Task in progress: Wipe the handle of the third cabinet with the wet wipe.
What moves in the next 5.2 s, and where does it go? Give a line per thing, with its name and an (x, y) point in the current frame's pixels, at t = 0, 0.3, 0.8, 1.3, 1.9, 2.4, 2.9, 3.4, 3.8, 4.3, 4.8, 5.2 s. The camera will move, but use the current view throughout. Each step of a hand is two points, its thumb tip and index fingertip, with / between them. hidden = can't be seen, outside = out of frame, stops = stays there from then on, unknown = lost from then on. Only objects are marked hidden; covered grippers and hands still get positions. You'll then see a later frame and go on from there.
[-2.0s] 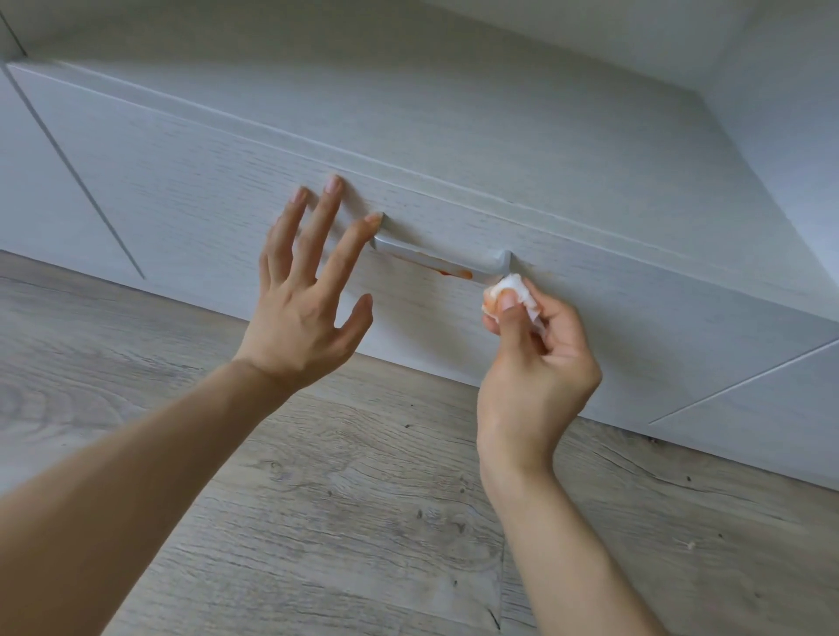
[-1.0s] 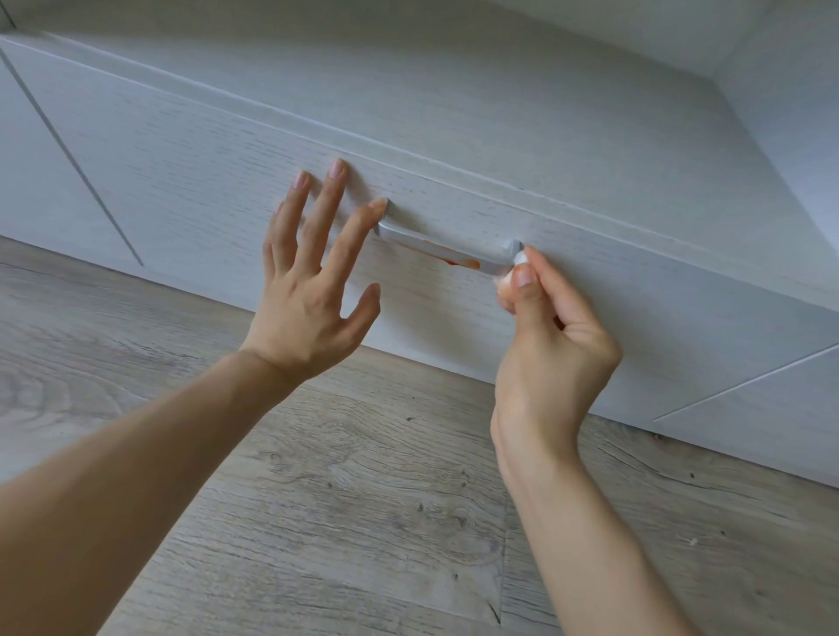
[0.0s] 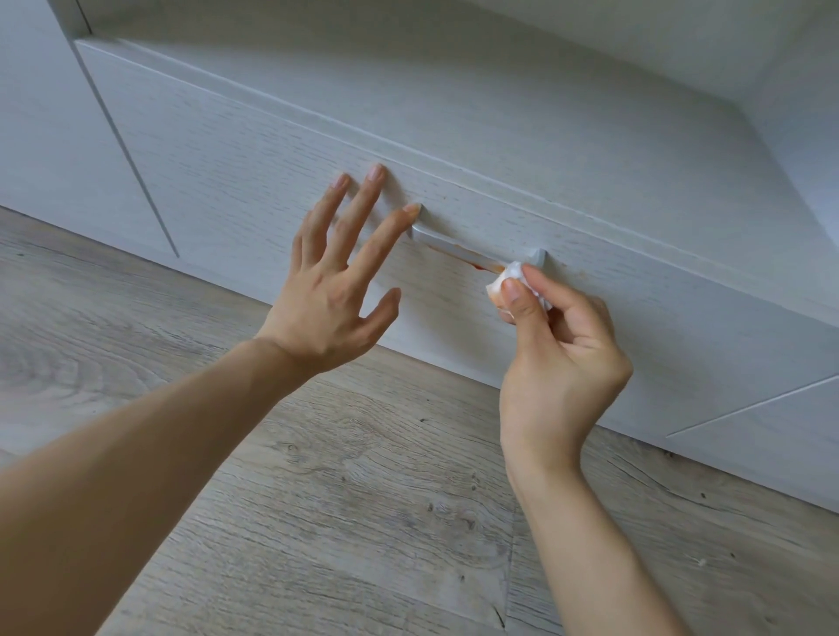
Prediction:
crumpled white wet wipe: (511, 286) (513, 284) (513, 279) (500, 281) (467, 274) (486, 279) (484, 275) (467, 269) (443, 257) (424, 253) (397, 234) (443, 261)
left hand: (396, 279)/(406, 199) (399, 281)/(406, 199) (407, 277)/(405, 199) (408, 276)/(406, 198) (406, 275)/(406, 196) (403, 277)/(407, 200) (401, 275)/(407, 198) (393, 276)/(404, 196) (387, 271)/(378, 181) (391, 271)/(377, 180) (387, 268)/(369, 174) (382, 258)/(353, 163)
right hand: (519, 283)/(531, 269) (515, 284)/(539, 259) (514, 282)/(529, 259) (499, 282)/(511, 262) (474, 278)/(484, 253) (486, 286)/(498, 264) (485, 282)/(494, 262) (475, 275)/(488, 247) (449, 263)/(457, 240) (430, 254)/(445, 226) (405, 234)/(418, 200) (448, 254)/(455, 235)

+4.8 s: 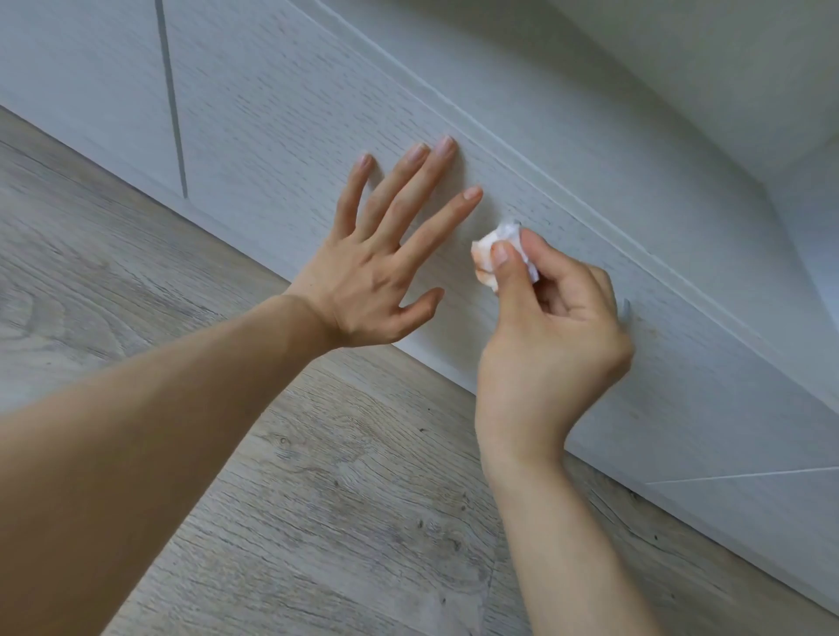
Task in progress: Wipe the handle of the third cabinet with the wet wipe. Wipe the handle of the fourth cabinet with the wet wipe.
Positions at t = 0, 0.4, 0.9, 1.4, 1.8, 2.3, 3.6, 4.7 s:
crumpled white wet wipe: (501, 253) (547, 296) (524, 255) (559, 292) (553, 228) (584, 264) (484, 176) hidden
left hand: (448, 275)/(464, 172) (447, 264)/(450, 155) (447, 261)/(453, 154) (439, 263)/(450, 158) (447, 267)/(449, 154) (447, 266)/(451, 156) (300, 248)/(318, 110) unknown
right hand: (507, 254)/(541, 224) (550, 288)/(578, 274) (511, 242)/(518, 221) (562, 290)/(568, 279) (552, 213)/(572, 191) (581, 246)/(604, 253) (491, 150)/(528, 129) unknown

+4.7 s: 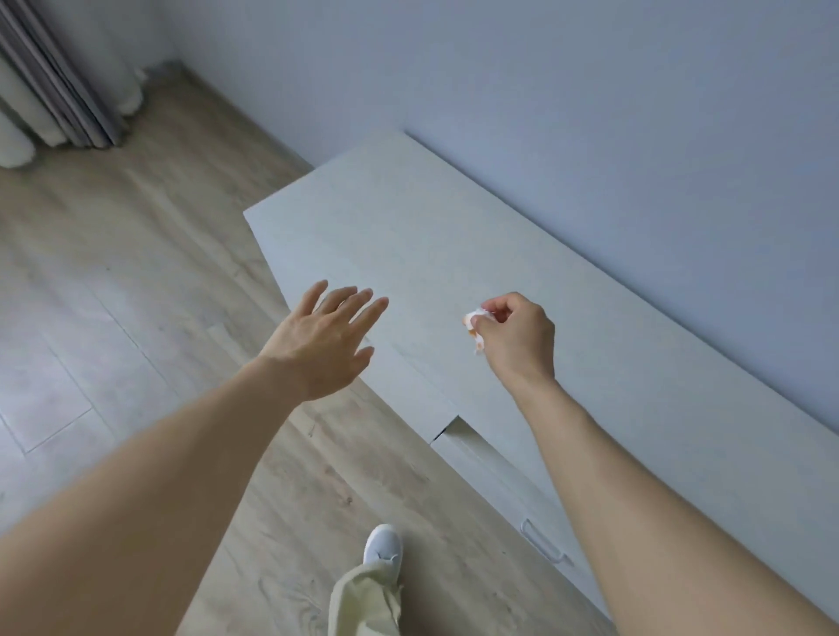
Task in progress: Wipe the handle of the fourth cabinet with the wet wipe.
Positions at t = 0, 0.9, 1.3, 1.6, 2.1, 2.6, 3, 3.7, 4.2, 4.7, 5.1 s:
crumpled white wet wipe: (477, 325) (351, 286) (345, 342) (352, 347) (350, 351) (353, 340) (349, 341) (355, 344) (347, 340) (340, 336) (341, 336)
left hand: (376, 338)/(387, 284) (287, 276)/(314, 248) (286, 317)/(309, 295) (296, 327)/(310, 311) (326, 319)/(323, 299) (332, 313)/(329, 288) (327, 308)/(323, 288) (331, 306)/(322, 285) (332, 306)/(320, 284) (337, 308)/(323, 285) (337, 311)/(323, 287)
right hand: (477, 319)/(478, 313) (353, 281)/(356, 277) (348, 337)/(348, 336) (354, 345)/(356, 344) (354, 346)/(350, 348) (357, 338)/(351, 340) (352, 340)/(349, 340) (355, 341)/(355, 339) (351, 341)/(349, 337) (344, 335)/(338, 333) (343, 334)/(343, 331)

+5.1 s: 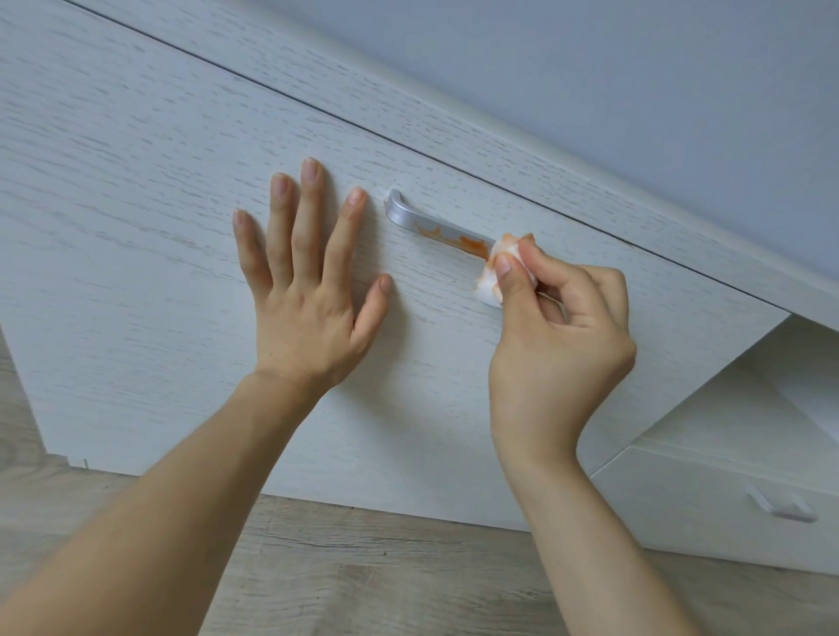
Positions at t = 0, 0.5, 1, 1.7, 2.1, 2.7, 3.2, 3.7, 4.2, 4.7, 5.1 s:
crumpled white wet wipe: (502, 270) (523, 265) (501, 263) (534, 269) (532, 282) (503, 268) (480, 266) (498, 271) (464, 266) (463, 256) (460, 241)
right hand: (512, 255)/(530, 235) (539, 243)/(562, 223) (497, 257)/(521, 227) (543, 262)/(543, 239) (545, 262)/(544, 244) (506, 250)/(530, 219) (492, 247)/(505, 217) (507, 250)/(510, 229) (488, 241)/(497, 216) (481, 251)/(489, 213) (481, 242)/(477, 212)

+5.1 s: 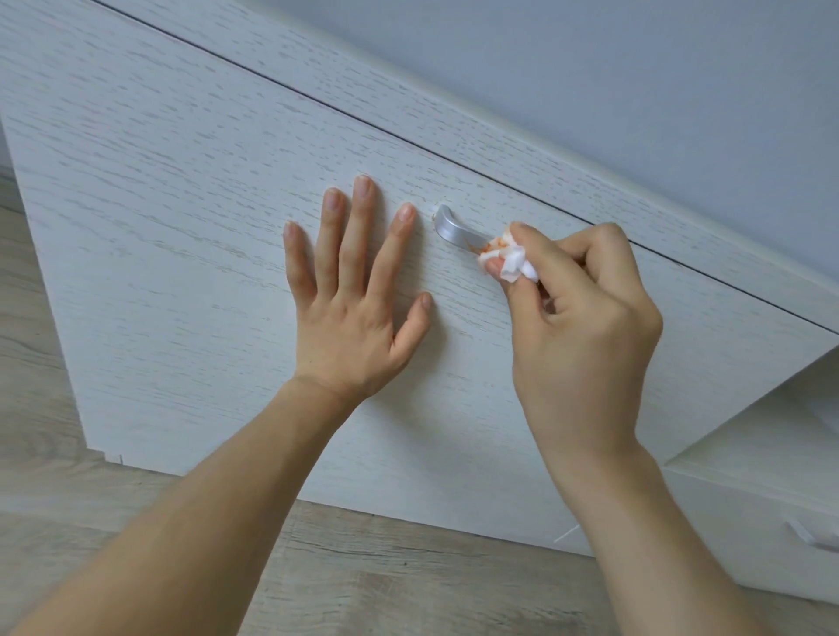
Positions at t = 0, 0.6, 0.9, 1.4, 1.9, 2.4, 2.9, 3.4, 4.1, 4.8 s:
crumpled white wet wipe: (507, 257) (514, 267) (503, 254) (513, 260) (526, 256) (502, 248) (468, 234) (499, 234) (569, 252) (531, 266)
right hand: (529, 259)/(526, 229) (534, 268)/(542, 228) (522, 247)/(517, 229) (527, 258)/(528, 231) (550, 248)/(535, 239) (511, 235)/(508, 223) (473, 219)/(476, 212) (495, 219)/(490, 220) (548, 226)/(554, 230) (513, 250)/(523, 253)

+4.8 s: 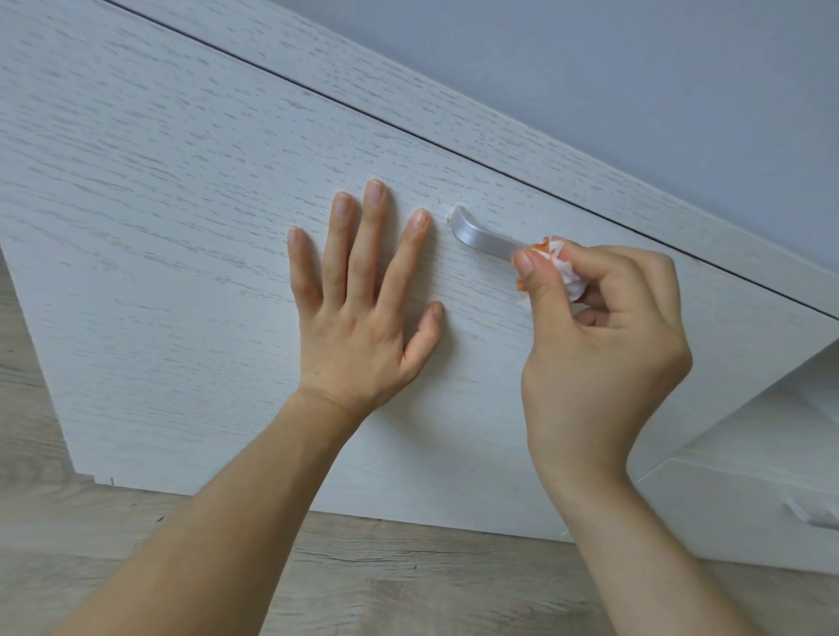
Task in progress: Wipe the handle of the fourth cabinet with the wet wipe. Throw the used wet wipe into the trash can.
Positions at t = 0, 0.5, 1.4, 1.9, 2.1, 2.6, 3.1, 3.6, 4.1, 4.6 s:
crumpled white wet wipe: (554, 268) (621, 265) outside hidden hidden hidden outside outside outside outside
left hand: (434, 285)/(405, 197) (432, 286)/(402, 199) outside unknown
right hand: (536, 251)/(546, 254) (624, 259)/(638, 245) outside unknown

